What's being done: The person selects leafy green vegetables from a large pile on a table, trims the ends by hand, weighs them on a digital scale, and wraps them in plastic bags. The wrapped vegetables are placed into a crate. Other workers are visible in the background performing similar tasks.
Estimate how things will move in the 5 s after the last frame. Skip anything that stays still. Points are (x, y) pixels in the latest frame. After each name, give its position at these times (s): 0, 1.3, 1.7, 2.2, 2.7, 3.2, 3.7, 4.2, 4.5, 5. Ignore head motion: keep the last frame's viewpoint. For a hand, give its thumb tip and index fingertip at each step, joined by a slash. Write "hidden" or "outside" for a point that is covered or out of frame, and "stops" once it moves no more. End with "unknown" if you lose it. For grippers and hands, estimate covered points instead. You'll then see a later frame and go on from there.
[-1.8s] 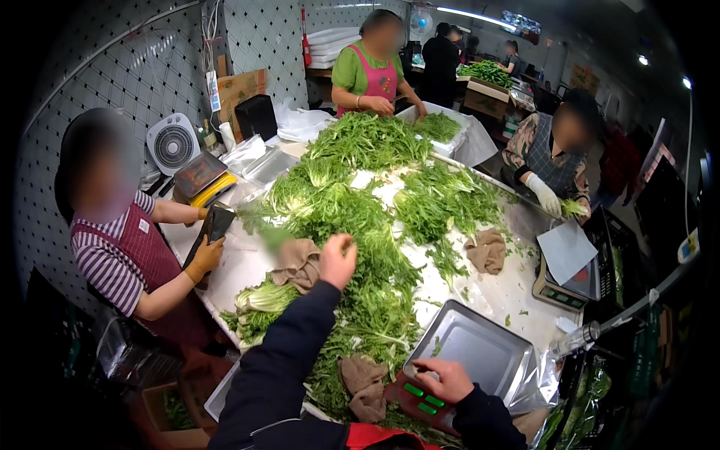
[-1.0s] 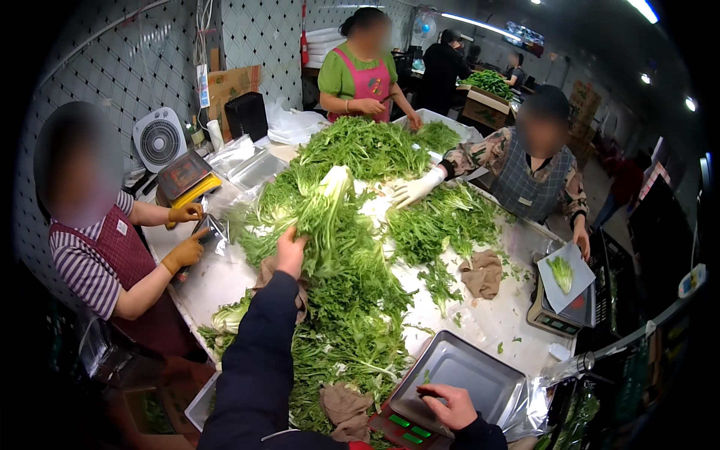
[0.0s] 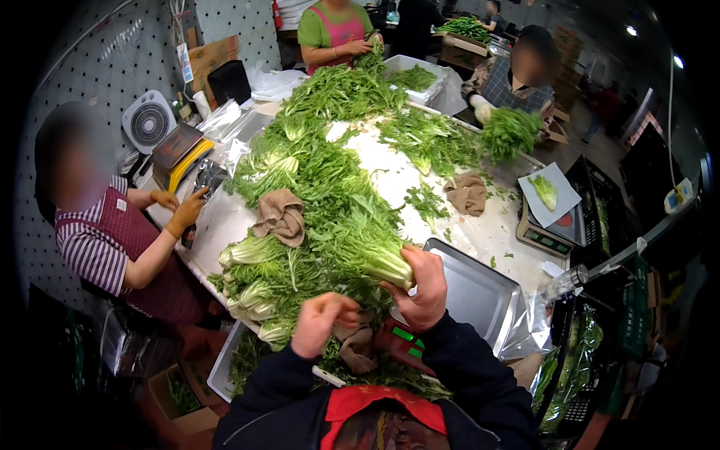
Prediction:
frilly green lettuce head: (362, 250) (288, 261) (307, 266) (319, 272) (359, 308) (366, 309) (359, 323) (365, 361) (364, 367) (314, 307)
brown wiping cloth: (357, 343) (354, 330) (347, 321) (367, 349) hidden hidden hidden (361, 351) stops
left hand: (337, 300)/(347, 300) (292, 288)/(314, 274) (321, 301)/(326, 293) (319, 302)/(335, 291) (349, 329)/(348, 309) (370, 343)/(373, 320) (371, 328)/(360, 284) (377, 336)/(377, 328) (363, 345)/(356, 345) (271, 271)/(281, 265)
right hand: (385, 284)/(404, 253) (355, 342)/(348, 328) (344, 312)/(344, 302) (363, 347)/(363, 323) (376, 327)/(375, 309) (365, 347)/(365, 329) (362, 350)/(367, 303) (358, 316)/(370, 317) (350, 313)/(361, 322) (386, 293)/(390, 271)

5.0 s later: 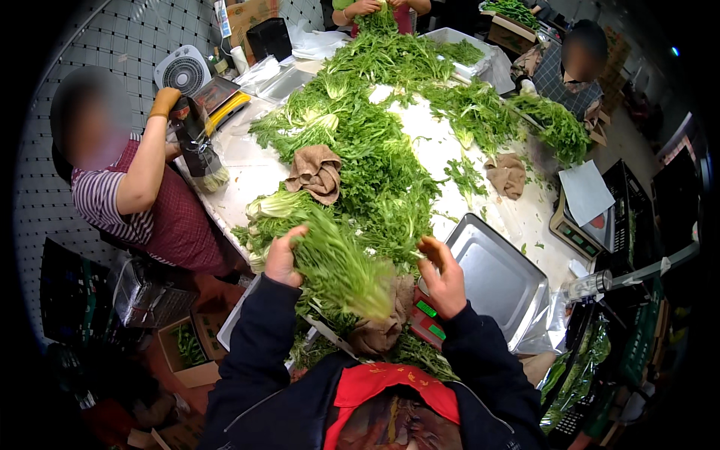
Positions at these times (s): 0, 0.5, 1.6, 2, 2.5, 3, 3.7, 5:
frilly green lettuce head: (341, 270) (388, 260) (472, 293) (472, 293) (472, 293) (472, 293) (472, 293) (473, 274)
frilly green lettuce head: hidden hidden hidden (339, 113) (340, 114) (336, 135) (333, 140) (347, 137)
left hand: (300, 228)/(311, 223) (338, 242)/(353, 237) (373, 137)/(370, 136) (355, 126)/(344, 104) (345, 118)/(332, 113) (392, 144)/(390, 142) (394, 162)/(386, 148) (354, 148)/(360, 131)
right hand: (418, 264)/(425, 240) (433, 289)/(443, 266) (517, 270)/(515, 267) (526, 272)/(522, 270) (527, 273)/(523, 270) (519, 269)/(514, 265) (521, 272)/(515, 271) (502, 251)/(495, 248)

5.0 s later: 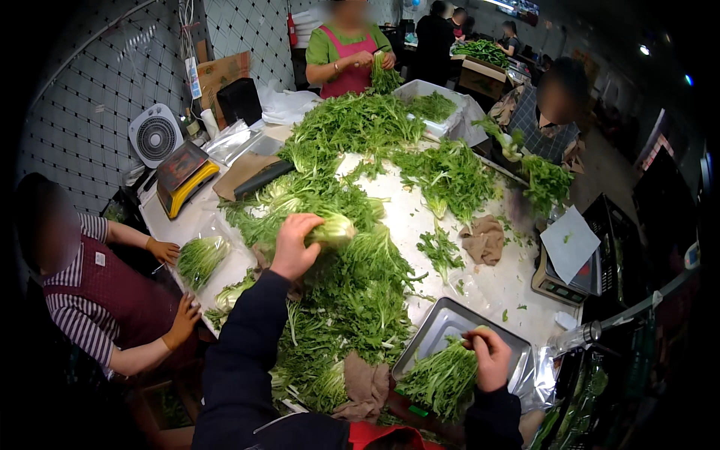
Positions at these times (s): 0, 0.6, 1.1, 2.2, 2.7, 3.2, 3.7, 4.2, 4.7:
frilly green lettuce head: (443, 375) (440, 394) stops
frilly green lettuce head: (309, 228) (342, 310) (341, 321) (334, 335) (326, 330) (324, 330) (338, 359) (318, 349) (360, 315)
left hand: (316, 243)/(321, 224) (338, 372)/(334, 355) (335, 350)/(345, 341) (326, 353)/(344, 346) (308, 350)/(335, 336) (312, 353)/(343, 336) (337, 374)/(357, 365) (304, 369)/(344, 351) (341, 370)/(366, 352)
right hand: (478, 337)/(470, 334) (377, 346)/(383, 330) (369, 376)/(381, 355) (365, 378)/(378, 373) (411, 337)/(405, 339) (381, 365)/(383, 367) (376, 354)/(377, 331) (403, 352)/(394, 349) (381, 381)/(388, 349)

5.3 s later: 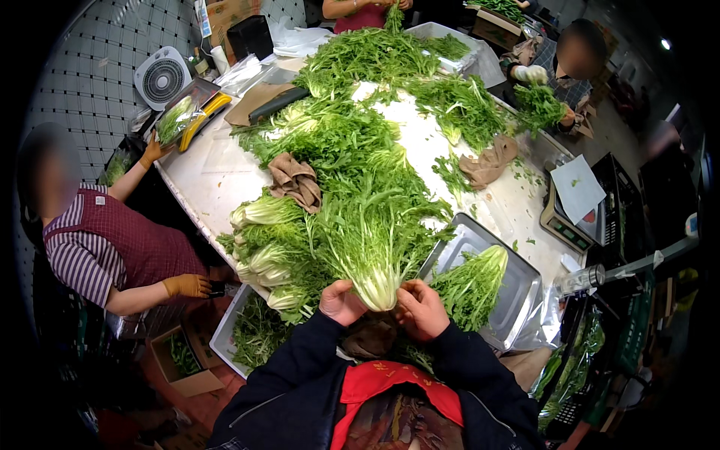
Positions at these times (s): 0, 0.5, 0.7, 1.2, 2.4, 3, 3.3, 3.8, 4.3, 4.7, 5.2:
frilly green lettuce head: (369, 250) (355, 243) (351, 245) (364, 265) (383, 288) (383, 288) (382, 329) (381, 341) (339, 282) (367, 275) (357, 248)
left hand: (347, 282)/(375, 264) (348, 270)/(370, 255) (344, 274)/(366, 258) (362, 309)/(368, 281) (361, 310)/(362, 274) (393, 309)/(381, 253) (390, 312)/(393, 263) (374, 315)/(369, 313) (299, 239)/(309, 234) (314, 239)/(319, 231) (352, 280)/(373, 270)
right hand: (399, 293)/(398, 292) (407, 296)/(404, 291) (420, 279)/(417, 272) (396, 264)/(400, 259) (394, 297)/(392, 283) (376, 325)/(382, 281) (373, 303)/(397, 263) (368, 285)/(380, 290) (403, 288)/(409, 262) (414, 297)/(416, 282) (392, 298)/(396, 284)

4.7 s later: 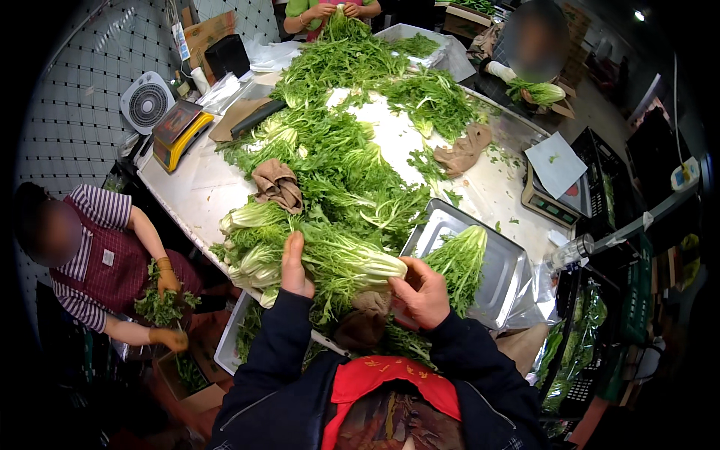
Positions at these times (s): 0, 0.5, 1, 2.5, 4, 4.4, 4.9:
frilly green lettuce head: (347, 263) (334, 238) (309, 257) (320, 250) (329, 258) (342, 256) (421, 279)
brown wiping cloth: (364, 319) (364, 319) (362, 302) (361, 293) (364, 297) (373, 318) (373, 318)
left hand: (295, 234)/(300, 228) (332, 269)/(353, 260) (311, 273)/(325, 265) (320, 266)/(332, 259) (329, 283)/(341, 270) (340, 286)/(360, 272) (378, 378)/(419, 353)
right hand: (392, 279)/(393, 265) (371, 282)/(375, 269) (378, 318)/(375, 312) (363, 315)/(359, 302) (365, 305)/(362, 298) (367, 305)/(374, 281) (474, 265)/(472, 248)

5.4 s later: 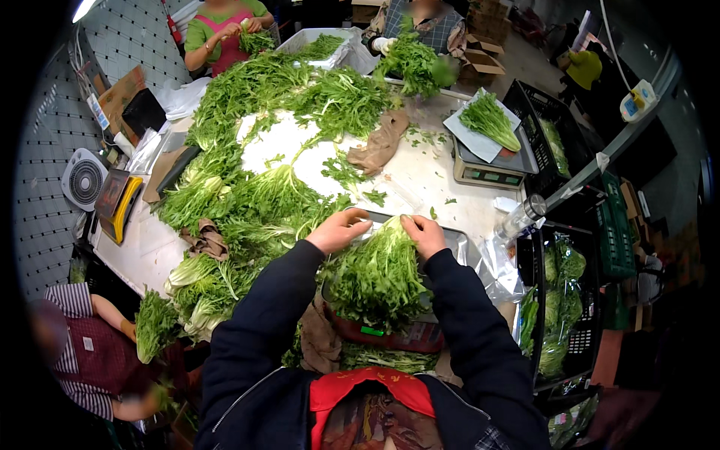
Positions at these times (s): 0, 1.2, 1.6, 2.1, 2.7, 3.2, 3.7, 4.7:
frilly green lettuce head: (380, 273) (379, 304) (372, 304) (341, 250) (369, 276) (372, 275) (374, 272) (379, 273)
frilly green lettuce head: (374, 270) (371, 300) (366, 301) (335, 238) (362, 274) (366, 271) (369, 270) (374, 273)
left hand: (369, 226)/(368, 220) (386, 305)/(395, 248) (385, 302)/(394, 249) (357, 280)/(330, 230) (386, 325)/(399, 314) (386, 325)/(400, 316) (385, 324)/(402, 314) (387, 326)/(407, 312)
right hand: (402, 221)/(406, 227) (391, 282)/(413, 237) (379, 282)/(401, 242) (405, 281)/(387, 275) (413, 262)/(394, 268) (416, 289)/(422, 285) (414, 313)/(418, 312) (413, 330)/(426, 325)

